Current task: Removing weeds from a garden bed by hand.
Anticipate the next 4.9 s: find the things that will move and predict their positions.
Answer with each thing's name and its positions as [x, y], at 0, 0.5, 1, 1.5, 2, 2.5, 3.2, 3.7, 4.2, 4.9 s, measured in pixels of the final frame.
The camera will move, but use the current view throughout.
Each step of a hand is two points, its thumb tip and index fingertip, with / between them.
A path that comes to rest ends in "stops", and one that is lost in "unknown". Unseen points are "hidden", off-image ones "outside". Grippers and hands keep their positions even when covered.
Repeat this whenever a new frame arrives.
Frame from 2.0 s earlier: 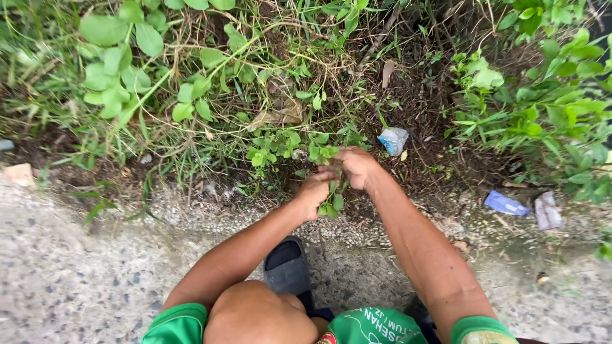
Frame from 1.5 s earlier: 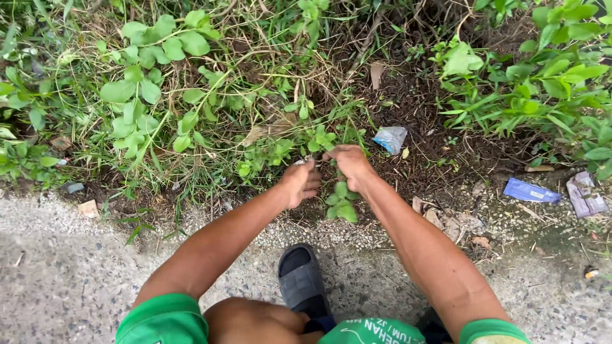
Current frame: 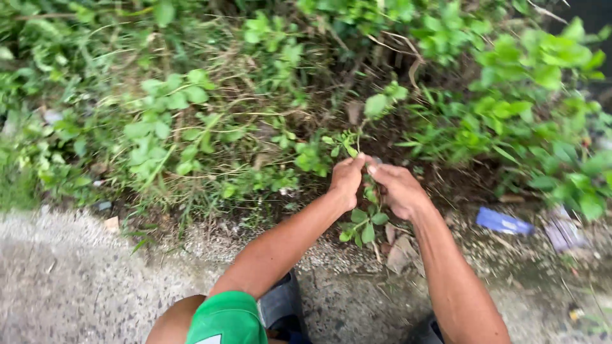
small leafy weed clump: [312, 157] [312, 157] [310, 171] [315, 185] [311, 193] [312, 196] [287, 174] [309, 213] hidden hidden
left hand: [361, 155]/[369, 160] [169, 48]/[185, 49] [289, 149]/[295, 153] [301, 162]/[302, 165] [300, 164]/[304, 167] [307, 166]/[307, 166] [307, 178]/[299, 160] [284, 188]/[288, 192] [344, 211]/[357, 206] [457, 132]/[430, 130]
right hand: [370, 168]/[366, 169] [210, 92]/[220, 68] [299, 162]/[308, 151] [309, 165]/[309, 162] [283, 149]/[283, 154] [283, 149]/[288, 154] [307, 164]/[310, 160] [310, 185]/[316, 181] [412, 212]/[420, 205] [494, 168]/[481, 172]

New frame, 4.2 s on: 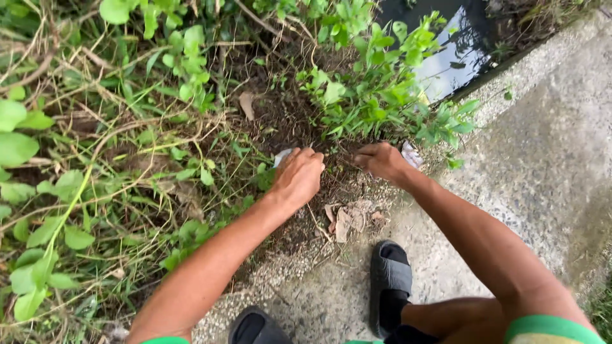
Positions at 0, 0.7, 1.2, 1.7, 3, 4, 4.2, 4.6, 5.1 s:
grass tuft with roots: hidden [360, 109] [336, 131] [330, 146] [330, 81] hidden hidden hidden hidden
left hand: [308, 177]/[315, 169] [363, 91]/[335, 94] [343, 132]/[336, 129] [337, 131]/[335, 135] [323, 108]/[329, 124] [7, 32]/outside [235, 60]/[224, 18] [348, 126]/[338, 122] [344, 120]/[338, 117]
right hand: [355, 160]/[354, 155] [378, 117]/[368, 122] [331, 117]/[327, 125] [334, 125]/[329, 133] [327, 84]/[323, 82] [204, 16]/[199, 12] [322, 42]/[309, 42] [394, 112]/[388, 117] [364, 124]/[355, 133]

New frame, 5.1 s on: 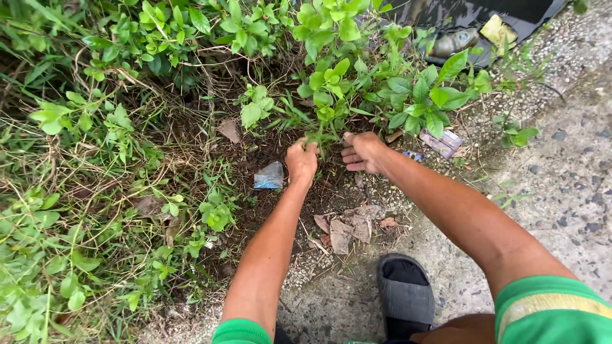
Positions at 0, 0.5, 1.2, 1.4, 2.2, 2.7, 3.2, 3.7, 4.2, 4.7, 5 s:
grass weed with long root: [323, 141] [316, 159] [315, 166] [319, 161] [111, 156] outside hidden hidden hidden hidden hidden
narrow-leaved grass weed: hidden [293, 125] [293, 125] [293, 125] [293, 125] [293, 125] [293, 125] [293, 125] [293, 125] [299, 140] [314, 152]
left hand: [314, 144]/[312, 139] [309, 153]/[311, 157] [327, 172]/[328, 176] [332, 171]/[331, 175] [134, 199]/[146, 187] [16, 238]/[13, 225] [177, 216]/[124, 175] [335, 153]/[328, 146] [338, 140]/[323, 145] [334, 151]/[342, 151] [340, 163]/[346, 165]
right hand: [346, 137]/[345, 145] [327, 148]/[329, 149] [322, 162]/[324, 170] [331, 160]/[331, 164] [97, 171]/[98, 176] outside/[6, 185] [156, 166]/[159, 161] [392, 135]/[382, 137] [370, 146]/[366, 149] [333, 135]/[333, 148] [335, 141]/[333, 145]

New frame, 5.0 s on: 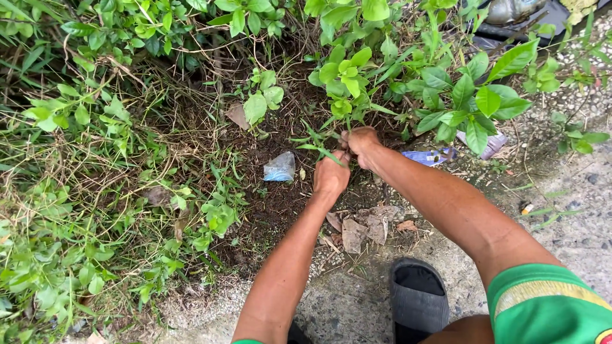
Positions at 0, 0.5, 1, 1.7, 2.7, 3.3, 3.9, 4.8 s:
narrow-leaved grass weed: [320, 145] [348, 160] [354, 170] [290, 141] hidden hidden hidden hidden
leafy weed with pale root: hidden hidden hidden hidden hidden hidden [371, 122] [376, 180]
left hand: [346, 159]/[352, 161] [340, 137]/[336, 144] [348, 160]/[354, 159] [297, 158]/[305, 160] [220, 172]/[228, 157] [401, 132]/[356, 115] [361, 122]/[356, 116] [380, 160]/[385, 160]
right hand: [344, 133]/[341, 137] [353, 135]/[348, 142] [340, 140]/[340, 146] [269, 137]/[268, 148] [245, 122]/[257, 117] [425, 142]/[418, 139] [395, 126]/[384, 136] [369, 138]/[369, 145]

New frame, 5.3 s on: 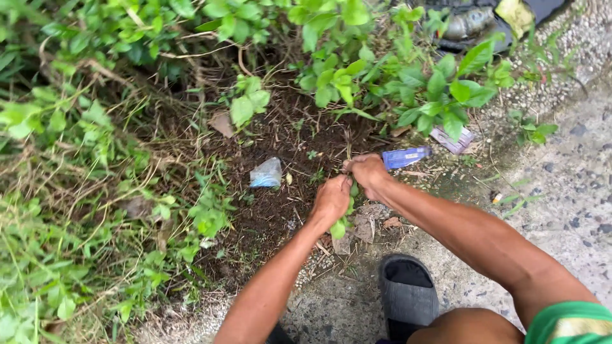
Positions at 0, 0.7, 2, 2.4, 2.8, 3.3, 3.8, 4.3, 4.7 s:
leafy weed with pale root: [347, 196] [112, 152] hidden hidden hidden hidden hidden hidden hidden
handful of small weeds and roots: hidden hidden hidden hidden hidden hidden hidden [424, 151] [415, 166]
left hand: [345, 186]/[355, 191] [127, 195]/[149, 199] [43, 196]/[8, 182] [38, 181]/outside [75, 232]/[33, 218] [160, 185]/[166, 206] [398, 135]/[388, 125] [397, 121]/[400, 128] [380, 140]/[387, 142]
right hand: [348, 163]/[346, 164] [106, 157]/[114, 164] [96, 188]/[59, 177] [92, 176]/[48, 162] [153, 211]/[136, 206] [317, 156]/[311, 142] [423, 165]/[414, 154] [440, 154]/[432, 147] [439, 151]/[424, 157]

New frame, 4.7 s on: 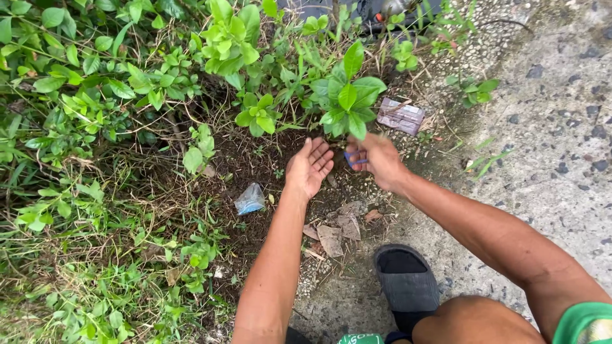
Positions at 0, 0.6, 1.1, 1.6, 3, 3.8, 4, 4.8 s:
handful of small weeds and roots: [338, 157] [341, 173] [352, 169] [352, 166] [283, 182] outside hidden hidden
left hand: [311, 141]/[320, 140] [320, 126]/[322, 124] [323, 152]/[327, 148] [333, 161]/[337, 157] [272, 193]/[282, 189] outside [55, 295]/[52, 292] [154, 260]/[150, 219]
right hand: [358, 137]/[350, 145] [349, 167]/[345, 167] [348, 151]/[345, 150] [350, 155]/[348, 152] [277, 160]/[282, 162] outside [11, 337]/[29, 324] [257, 94]/[262, 79]

